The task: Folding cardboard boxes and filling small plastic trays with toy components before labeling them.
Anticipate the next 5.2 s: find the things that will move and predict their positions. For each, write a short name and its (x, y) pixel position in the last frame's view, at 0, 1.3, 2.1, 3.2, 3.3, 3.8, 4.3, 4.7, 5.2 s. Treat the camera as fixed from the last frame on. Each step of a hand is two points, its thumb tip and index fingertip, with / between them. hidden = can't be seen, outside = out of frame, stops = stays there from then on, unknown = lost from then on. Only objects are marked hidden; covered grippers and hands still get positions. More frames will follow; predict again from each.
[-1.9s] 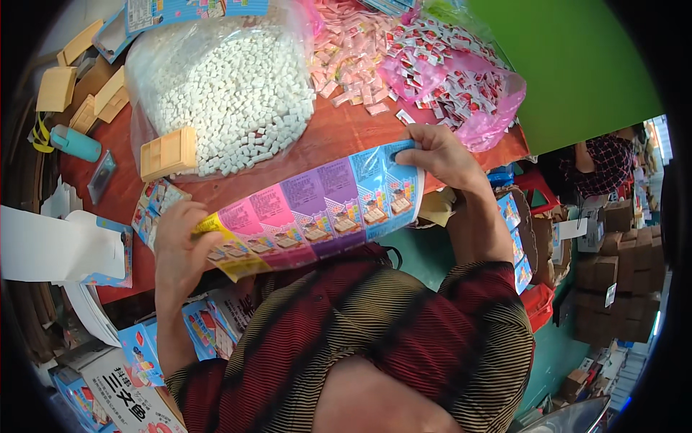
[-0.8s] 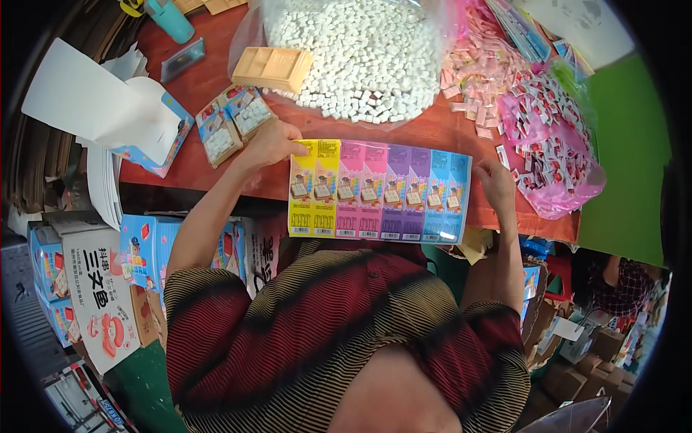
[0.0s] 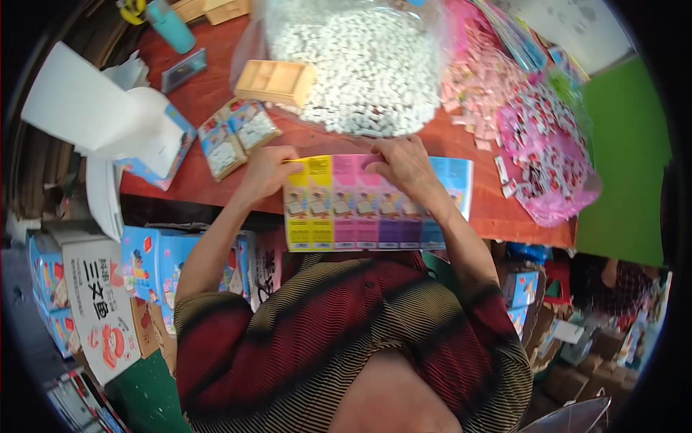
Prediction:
beige compartment tray: (275, 80) (275, 80) (275, 80) (271, 79) (276, 75) (317, 74) (312, 81) (321, 73) (330, 71)
blue label strip: (457, 198) (450, 213) (439, 216) hidden hidden (451, 207) stops
left hand: (302, 169)/(296, 167) (347, 164)/(337, 151) (262, 120)/(256, 103) (277, 110)/(280, 108) (278, 103)/(285, 102) (316, 75)/(313, 71) (309, 81)/(302, 79) (323, 77)/(315, 76) (331, 74)/(334, 73)
right hand: (371, 164)/(376, 158) (460, 175)/(470, 168) (419, 177)/(415, 160) (294, 93)/(292, 84) (298, 90)/(296, 83) (370, 88)/(374, 62) (358, 97)/(360, 79) (369, 69)/(369, 65) (346, 61)/(342, 52)

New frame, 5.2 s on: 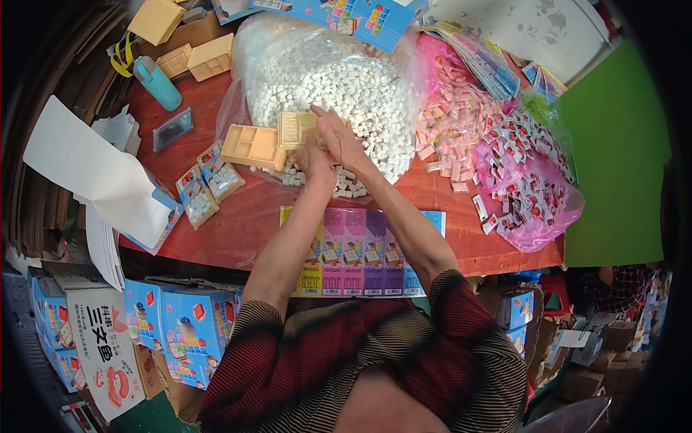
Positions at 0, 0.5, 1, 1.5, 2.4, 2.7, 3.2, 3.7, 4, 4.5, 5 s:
beige compartment tray: (309, 131) (324, 132) (307, 151) (315, 153) (315, 156) (323, 159) (348, 168) (369, 183) (363, 182) (354, 183) (352, 182)
handful of small white pieces: (346, 125) (344, 133) (324, 152) (332, 158) (334, 161) (338, 168) (360, 182) (379, 200) (372, 201) (362, 200) (360, 200)
small red and white sachet: (480, 208) (480, 208) (478, 197) (460, 184) (443, 165) (445, 158) (457, 138) (365, 153) (355, 157) (341, 157) (342, 157)
left hand: (310, 135)/(314, 131) (313, 135)/(324, 131) (297, 151)/(308, 147) (304, 155)/(315, 151) (306, 156)/(315, 151) (312, 157)/(321, 152) (336, 162)/(348, 157) (364, 172)/(375, 170) (354, 172)/(366, 169) (342, 173)/(354, 167) (338, 171)/(351, 166)
right hand: (322, 123)/(319, 111) (363, 125)/(361, 117) (472, 197)/(478, 198) (465, 190)/(467, 183) (447, 170)/(444, 166) (449, 165)/(451, 160) (453, 143)/(454, 141) (373, 156)/(372, 145) (368, 164)/(363, 148) (363, 164)/(352, 149) (366, 149)/(362, 138)

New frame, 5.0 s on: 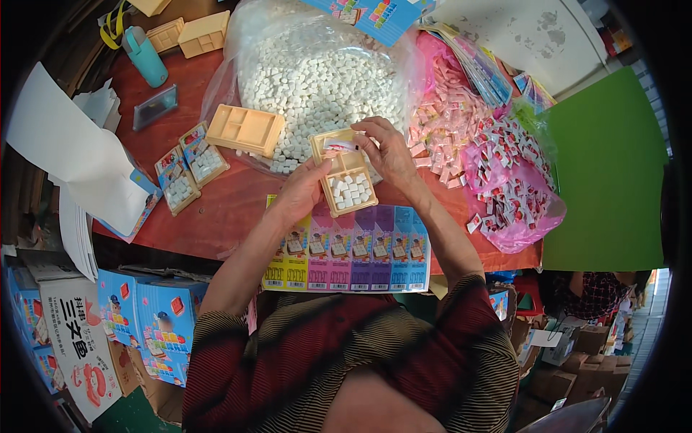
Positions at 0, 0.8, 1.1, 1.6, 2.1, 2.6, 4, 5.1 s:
beige compartment tray: (343, 171) (327, 173) (323, 161) (338, 171) (341, 184) (344, 192) (311, 220) (342, 211)
handful of small white pieces: (350, 191) (330, 196) (334, 179) (346, 190) (347, 203) (350, 212) (315, 243) (347, 230)
small red and white sachet: (338, 145) (325, 149) (315, 136) (329, 144) (337, 156) (343, 164) (309, 194) (336, 185)
clear plastic lid: hidden hidden (399, 105) (352, 167) (345, 183) (344, 192) (311, 220) (342, 211)
left hand: (331, 159)/(343, 155) (317, 161)/(330, 156) (306, 145)/(325, 140) (320, 152)/(343, 151) (332, 168)/(347, 164) (336, 176)/(351, 172) (309, 212)/(313, 201) (337, 202)/(340, 190)
right hand: (361, 139)/(357, 127) (368, 94)/(371, 94) (403, 88)/(400, 94) (370, 170)/(372, 179) (370, 188)/(373, 196) (375, 195)/(378, 205) (397, 214)/(400, 199) (395, 221)/(399, 207)

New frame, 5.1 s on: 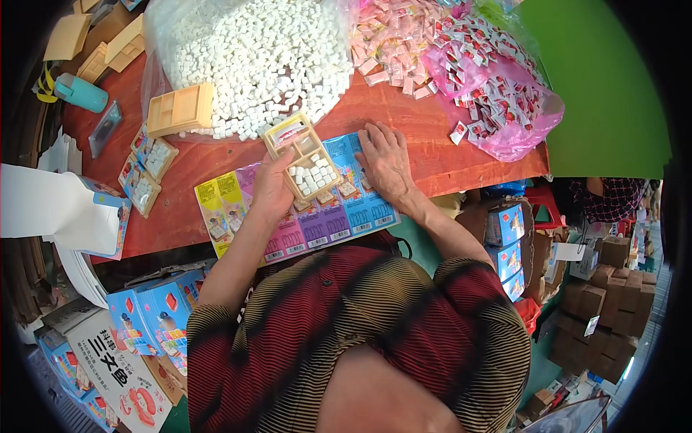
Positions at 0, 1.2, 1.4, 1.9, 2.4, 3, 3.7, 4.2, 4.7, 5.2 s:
beige compartment tray: (303, 157) (310, 148) (312, 145) (312, 142) (311, 148) (328, 136) (328, 194) (323, 175) (225, 165) (156, 159)
handful of small white pieces: (314, 175) (326, 168) (328, 163) (329, 164) (313, 180) (315, 166) hidden hidden hidden (164, 171)
small red and white sachet: (289, 132) (296, 124) (296, 119) (294, 114) (314, 112) (340, 110) hidden hidden hidden hidden
clear plastic lid: (303, 157) (310, 148) (312, 145) (312, 142) (310, 146) (328, 136) hidden hidden (224, 163) (156, 159)
blue label strip: (378, 201) (312, 139) (312, 130) (307, 134) (305, 151) (319, 129) (314, 193) (294, 198) (211, 161) (148, 154)
left hand: (293, 149)/(295, 135) (297, 135)/(302, 120) (293, 135)/(302, 124) (294, 139)/(300, 125) (306, 146)/(305, 126) (287, 140)/(267, 128) (291, 200)/(305, 187) (310, 200)/(310, 184) (222, 169)/(225, 157) (133, 168)/(118, 179)
right hand: (366, 152)/(365, 135) (365, 100)/(362, 94) (359, 102)/(365, 95) (341, 124)/(355, 105) (326, 146)/(320, 127) (341, 139)/(331, 134) (335, 211)/(321, 186) (326, 194)/(321, 184) (256, 162)/(246, 142) (192, 132)/(197, 118)

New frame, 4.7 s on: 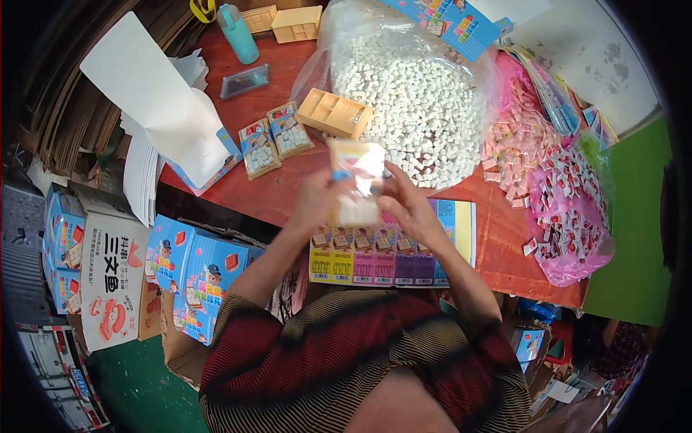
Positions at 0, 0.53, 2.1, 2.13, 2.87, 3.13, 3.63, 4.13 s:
beige compartment tray: (356, 182) (281, 137) stops
beige compartment tray: (334, 113) (332, 112) (396, 124) (396, 123) (394, 117) (398, 130) (414, 178) (412, 184)
handful of small white pieces: hidden hidden (427, 118) (427, 119) (413, 132) (407, 137) (417, 191) (415, 198)
clear plastic lid: (356, 180) (281, 137) stops
blue label strip: (353, 173) (277, 128) stops
left hand: (351, 184)/(356, 176) (256, 130)/(235, 129) (393, 118)/(390, 119) (393, 117)/(391, 118) (398, 117)/(405, 114) (395, 123)/(402, 120) (409, 171)/(414, 166) (410, 178)/(415, 171)
right hand: (387, 196)/(385, 175) (331, 136)/(341, 128) (418, 117)/(421, 113) (418, 116)/(421, 111) (414, 127)/(421, 111) (445, 144)/(449, 133) (494, 164)/(492, 153) (503, 173)/(500, 168)

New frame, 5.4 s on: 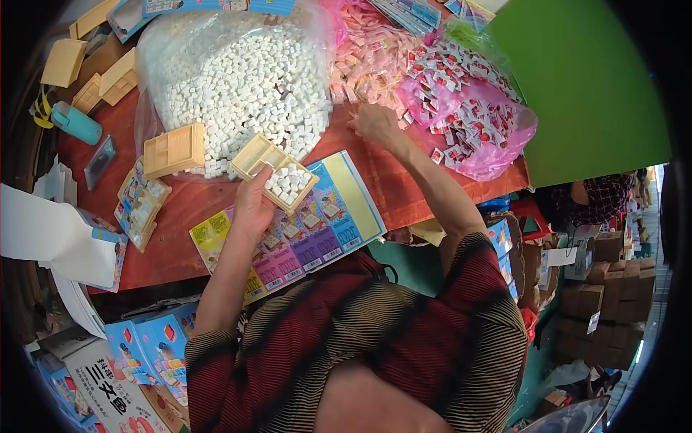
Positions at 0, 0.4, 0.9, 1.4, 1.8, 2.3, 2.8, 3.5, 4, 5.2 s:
beige compartment tray: (275, 172) (276, 172) (281, 172) (283, 174) (286, 173) (308, 171) (306, 173) (303, 172) (271, 173) (262, 168)
handful of small white pieces: (288, 182) (289, 182) (293, 182) (294, 185) (295, 189) (317, 189) (314, 192) (311, 190) (281, 192) (270, 185)
small red and white sachet: (437, 156) (437, 156) (430, 150) (343, 144) (344, 146) (303, 143) (297, 132) (289, 146) (256, 150) (242, 146)
left hand: (271, 167)/(274, 157) (273, 166)/(276, 157) (269, 163)/(278, 155) (266, 163)/(278, 157) (268, 164)/(283, 159) (300, 163)/(307, 152) (297, 167)/(304, 152) (290, 165)/(300, 152) (259, 173)/(267, 160) (246, 168)/(254, 153)
right hand: (356, 123)/(365, 123) (356, 129)/(356, 130) (430, 154)/(439, 149) (359, 140)/(361, 134) (356, 137)/(355, 133) (312, 140)/(308, 127) (317, 135)/(320, 133) (321, 151)/(311, 140) (317, 153)/(312, 140) (281, 45)/(276, 35)

